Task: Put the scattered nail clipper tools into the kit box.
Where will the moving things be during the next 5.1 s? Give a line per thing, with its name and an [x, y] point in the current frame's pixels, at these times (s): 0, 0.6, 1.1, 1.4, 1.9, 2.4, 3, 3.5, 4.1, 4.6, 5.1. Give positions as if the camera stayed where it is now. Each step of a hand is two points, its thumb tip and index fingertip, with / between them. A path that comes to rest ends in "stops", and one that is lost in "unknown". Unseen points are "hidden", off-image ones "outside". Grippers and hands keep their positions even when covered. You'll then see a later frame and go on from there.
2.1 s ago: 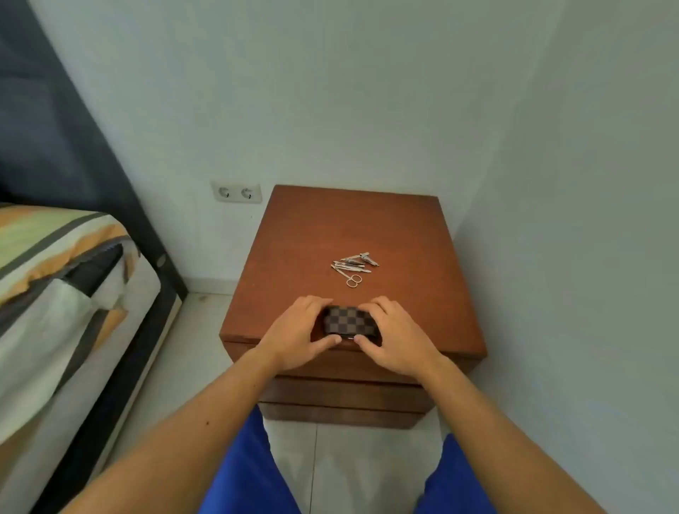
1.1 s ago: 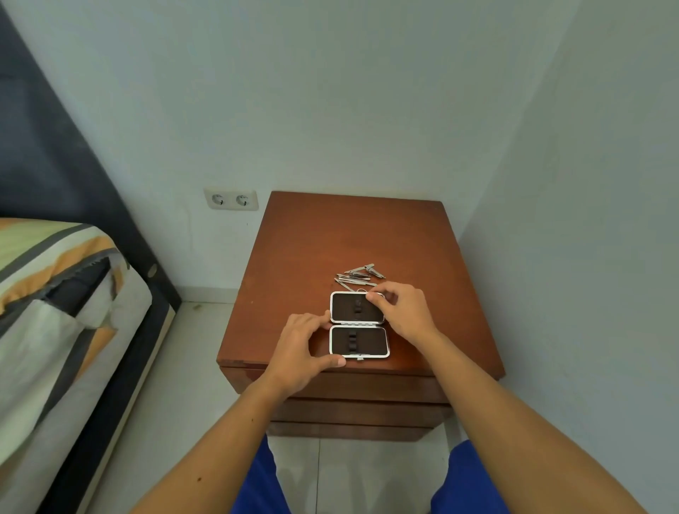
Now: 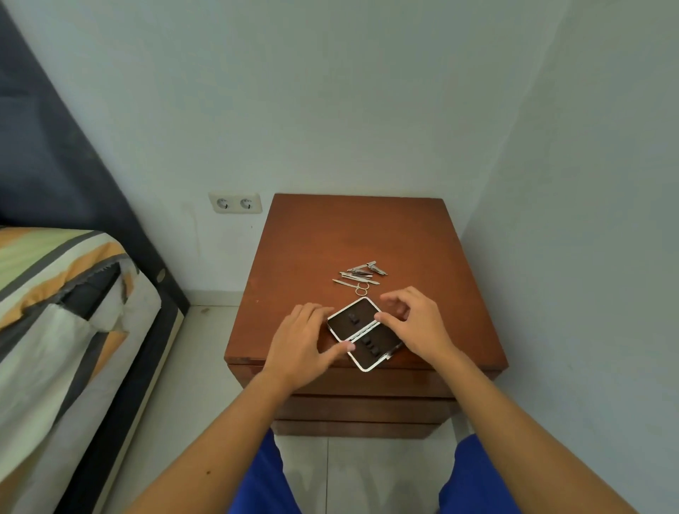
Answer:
slanted nail clipper: [378, 269] [378, 269] [378, 269] [378, 269] [378, 269] [371, 267] [378, 299] [373, 311] [376, 307] [370, 319] [367, 324]
left hand: [352, 341]/[331, 310] [327, 342]/[322, 348] [331, 348]/[321, 355] [332, 347]/[322, 354] [338, 321]/[334, 304] [336, 319]/[337, 303] stops
right hand: [376, 317]/[380, 301] [391, 320]/[390, 322] [381, 311]/[383, 311] [381, 311]/[383, 311] [380, 282]/[380, 281] [370, 267]/[371, 267] [374, 299]/[372, 289] [370, 313]/[369, 300] [372, 309]/[373, 296] [367, 321]/[367, 307] [362, 329]/[365, 315]

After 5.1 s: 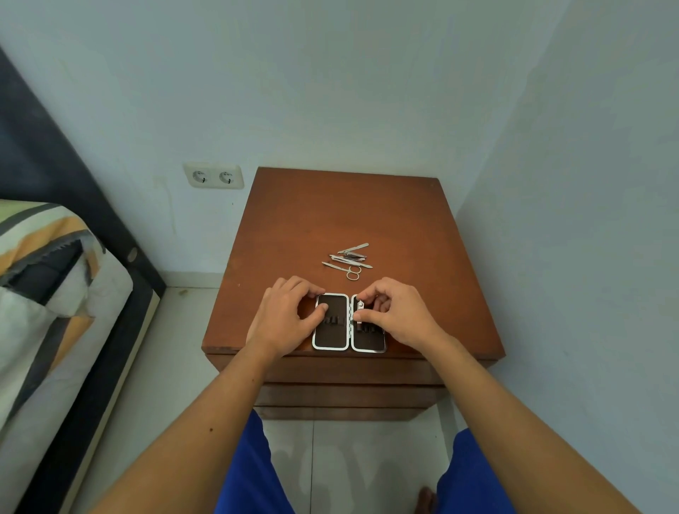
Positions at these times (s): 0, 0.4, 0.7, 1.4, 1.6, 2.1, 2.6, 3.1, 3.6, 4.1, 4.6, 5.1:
slanted nail clipper: [360, 312] [360, 324] stops
straight nail clipper: [354, 255] [354, 255] [354, 255] [346, 255] [348, 253] [365, 298] [373, 323] [375, 326] stops
metal cuticle pusher: [354, 263] [354, 263] [354, 263] [354, 263] [354, 263] [354, 263] [354, 263] [354, 263] [344, 263] [346, 257] [363, 289] [341, 293]
right hand: [354, 317]/[358, 302] [355, 340]/[355, 307] [358, 327]/[358, 297] [348, 252]/[345, 252] [350, 253]/[353, 251] [367, 291]/[365, 285] [373, 318]/[370, 309] [369, 339]/[370, 311] [352, 263]/[348, 260] [348, 263]/[348, 261] [361, 283]/[359, 268] [339, 284]/[343, 272]

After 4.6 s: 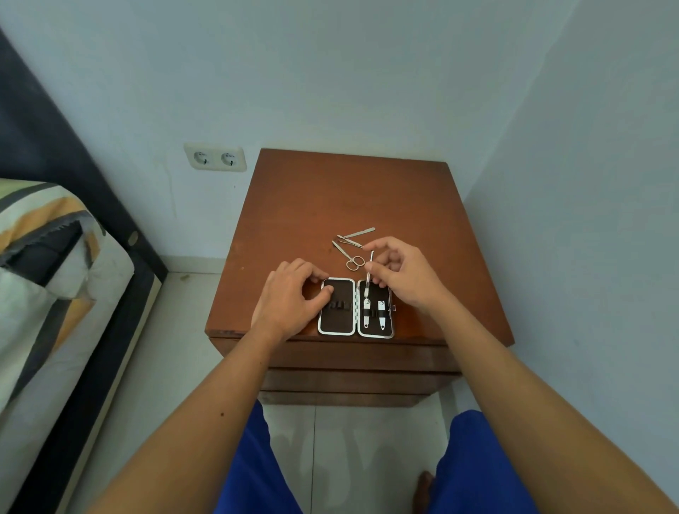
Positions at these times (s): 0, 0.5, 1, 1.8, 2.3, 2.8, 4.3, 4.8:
metal cuticle pusher: [369, 273] [347, 278] [339, 301] [339, 309] stops
small metal scissors: [349, 258] [349, 258] [349, 258] [348, 257] [358, 255] [380, 278] [375, 298] [376, 301]
right hand: [368, 268]/[366, 253] [345, 269]/[350, 256] [334, 306]/[337, 275] [349, 261]/[358, 254] [365, 257]/[363, 248] [378, 267]/[380, 259] [373, 294]/[373, 280] [369, 325]/[372, 280]

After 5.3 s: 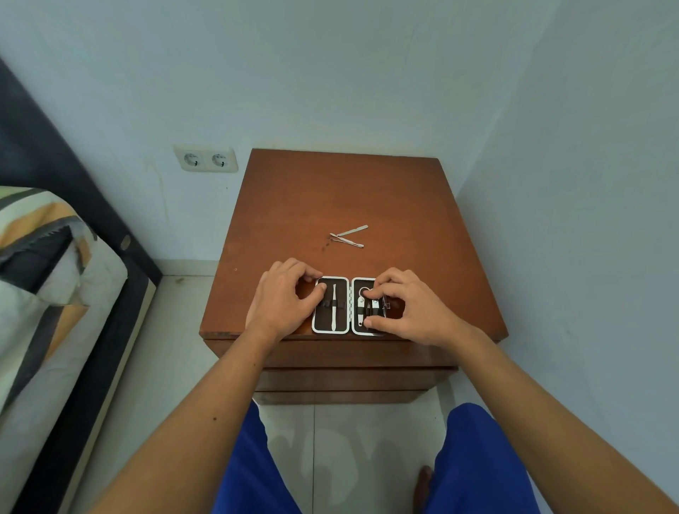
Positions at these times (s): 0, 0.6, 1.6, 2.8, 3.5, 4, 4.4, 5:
small metal cuticle knife: [348, 241] [348, 241] [354, 240] [330, 279] [323, 291] [323, 299] [323, 303] [322, 307]
left hand: [322, 284]/[321, 278] [322, 284]/[321, 279] [323, 283]/[320, 278] [325, 338]/[321, 273] stops
right hand: [366, 319]/[365, 293] [365, 287]/[366, 279] [369, 239]/[364, 239] [338, 264]/[337, 260] [324, 273]/[318, 271] [325, 296]/[320, 281] [321, 316]/[326, 298] [321, 322]/[320, 284]

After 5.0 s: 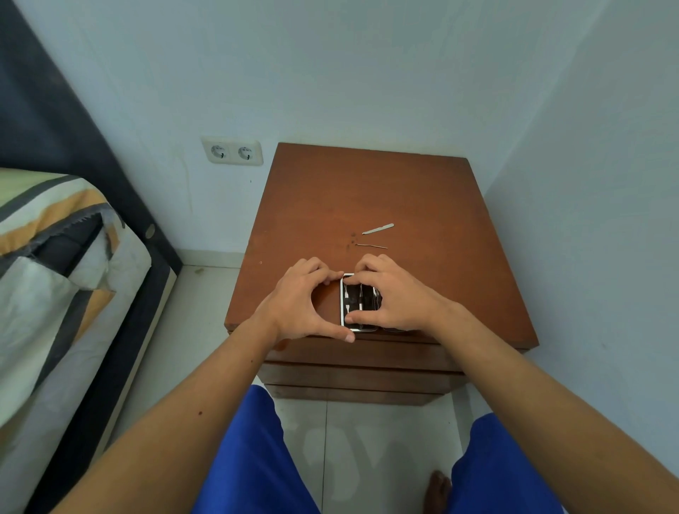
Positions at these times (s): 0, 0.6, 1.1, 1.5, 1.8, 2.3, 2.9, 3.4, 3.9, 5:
thin metal ear pick: [370, 245] [367, 244] [367, 247] [359, 283] [360, 283] [353, 285] [353, 287] [354, 294] [355, 296] [355, 301]
right hand: [345, 321]/[345, 281] [379, 246]/[376, 244] [387, 245]/[382, 251] [371, 262]/[366, 273] [368, 262]/[365, 273] [354, 269]/[351, 275] [351, 285]/[350, 264] [352, 309]/[351, 273] [354, 309]/[353, 276] [382, 235]/[379, 241]

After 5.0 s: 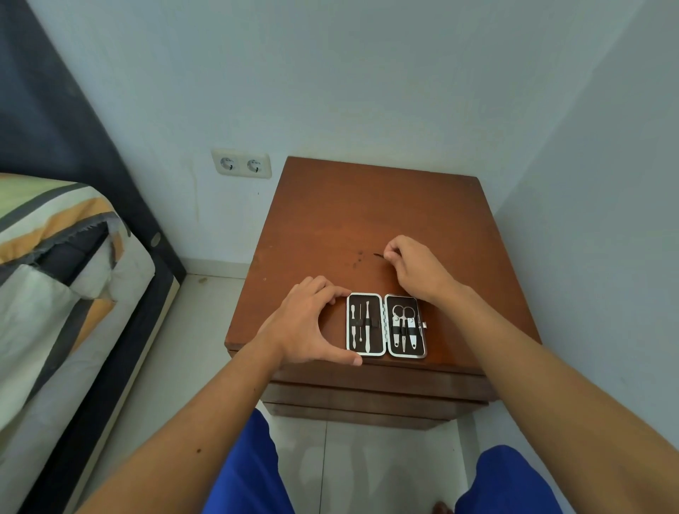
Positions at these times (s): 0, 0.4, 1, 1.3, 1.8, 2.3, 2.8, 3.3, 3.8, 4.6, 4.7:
flat metal tweezers: [383, 256] [392, 273] [397, 286] [392, 270] [390, 255] [380, 290] [377, 306] [376, 320] [376, 328] stops
right hand: [390, 254]/[387, 260] [401, 272]/[391, 271] [398, 287]/[396, 275] [396, 271]/[400, 261] [393, 253]/[406, 244] [378, 284]/[384, 270] [374, 306]/[377, 289] [374, 327]/[374, 301] [373, 343]/[376, 316] [416, 318]/[419, 305] [417, 311]/[418, 298]

